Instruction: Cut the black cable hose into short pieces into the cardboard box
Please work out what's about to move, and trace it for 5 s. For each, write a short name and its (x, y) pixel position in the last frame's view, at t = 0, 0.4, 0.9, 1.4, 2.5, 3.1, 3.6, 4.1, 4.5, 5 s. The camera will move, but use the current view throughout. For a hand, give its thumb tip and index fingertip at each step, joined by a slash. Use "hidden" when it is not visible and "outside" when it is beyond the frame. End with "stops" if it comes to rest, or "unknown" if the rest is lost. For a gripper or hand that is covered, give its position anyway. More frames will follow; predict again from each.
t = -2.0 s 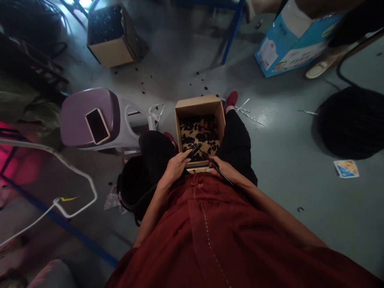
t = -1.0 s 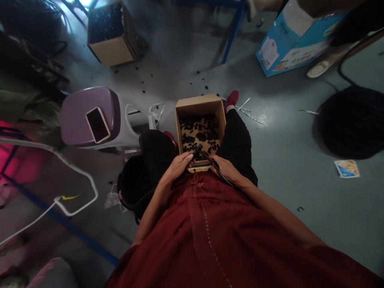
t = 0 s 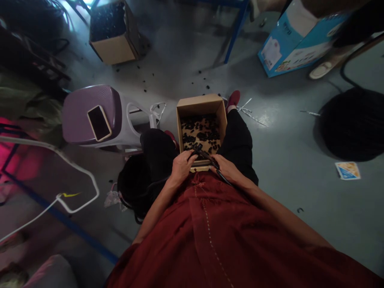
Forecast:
black cable hose: (196, 151) (196, 151) (195, 150) (196, 151) (195, 151) (195, 156) (197, 158) (199, 162) stops
large black-handled scissors: (212, 161) (212, 161) (212, 161) (212, 162) (212, 162) (213, 165) (212, 163) (212, 160) (213, 158) (222, 150)
left hand: (196, 156)/(196, 153) (196, 156)/(195, 152) (193, 153)/(196, 163) (195, 155)/(196, 161) (196, 157)/(196, 157) (197, 159)/(195, 160) (199, 161)/(196, 165) (201, 165)/(200, 164) (204, 168)/(204, 160) (199, 168)/(200, 163)
right hand: (210, 168)/(208, 159) (209, 168)/(207, 160) (210, 166)/(209, 162) (209, 167)/(208, 160) (210, 168)/(209, 165) stops

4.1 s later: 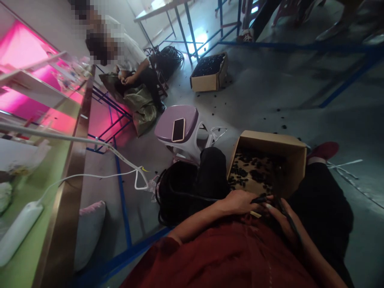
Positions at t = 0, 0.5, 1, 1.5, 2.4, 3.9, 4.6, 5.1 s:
black cable hose: (258, 200) (261, 202) (261, 200) (263, 199) (249, 180) (258, 185) stops
large black-handled scissors: (277, 209) (281, 206) (299, 204) (302, 198) (272, 209) (276, 208) stops
left hand: (261, 205)/(258, 204) (264, 211)/(265, 202) (258, 207)/(258, 202) (256, 204)/(258, 203) (249, 186)/(251, 179) (251, 188)/(255, 183) (252, 190)/(257, 185) (252, 191)/(257, 186)

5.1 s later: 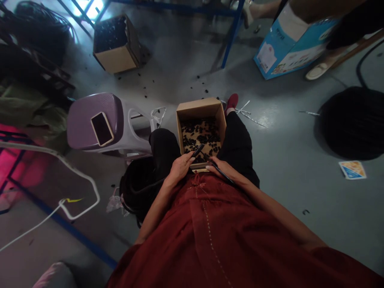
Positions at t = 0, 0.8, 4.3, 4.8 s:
black cable hose: (197, 151) (198, 152) (195, 171) (197, 170)
large black-handled scissors: (212, 162) (213, 163) (224, 151) (222, 152)
right hand: (207, 168)/(206, 161) (213, 169)/(211, 166) (213, 157)/(216, 152) (213, 156)/(216, 152)

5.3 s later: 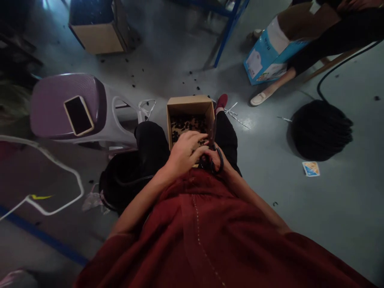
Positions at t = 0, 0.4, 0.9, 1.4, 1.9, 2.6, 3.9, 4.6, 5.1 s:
black cable hose: (201, 146) (192, 153) (182, 143) (184, 144) (188, 145) (189, 146) (193, 153) (193, 149) (186, 140)
large black-handled scissors: (210, 146) (208, 145) (206, 153) (200, 157) (202, 158) (203, 159) (210, 147) (207, 153) (205, 157)
left hand: (203, 150)/(207, 142) (193, 159)/(196, 152) (178, 150)/(181, 144) (179, 151)/(182, 143) (183, 152)/(186, 146) (184, 152)/(187, 146) (193, 160)/(196, 150) (192, 155)/(194, 146) (182, 147)/(185, 140)

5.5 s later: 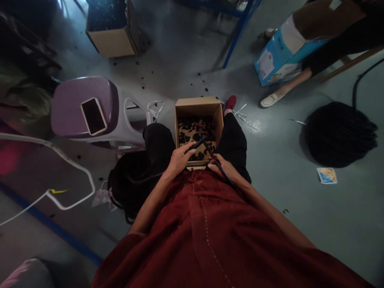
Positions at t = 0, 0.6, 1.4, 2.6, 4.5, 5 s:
black cable hose: (198, 143) (200, 146) (200, 147) (200, 151) (194, 151) (203, 150)
large black-handled scissors: (214, 158) (214, 161) (215, 163) (214, 163) (215, 154) (216, 144)
left hand: (194, 151)/(197, 143) (194, 152)/(198, 145) (194, 153)/(198, 147) (195, 157)/(198, 151) (195, 158)/(199, 153) (203, 157)/(206, 155)
right hand: (209, 166)/(209, 157) (210, 166)/(210, 163) (212, 167)/(212, 167) (210, 167)/(212, 166) (213, 161)/(213, 161) (212, 151)/(211, 149)

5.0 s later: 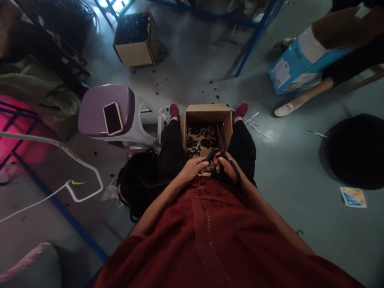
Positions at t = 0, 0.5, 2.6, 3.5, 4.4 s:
black cable hose: (209, 157) (210, 160) (149, 159) (142, 169) (157, 148)
large black-handled scissors: (223, 151) hidden hidden (178, 160) (222, 137)
left hand: (208, 163)/(212, 161) (199, 170)/(198, 170) (109, 171)/(112, 168) (103, 173)/(107, 167) (80, 183)/(83, 178)

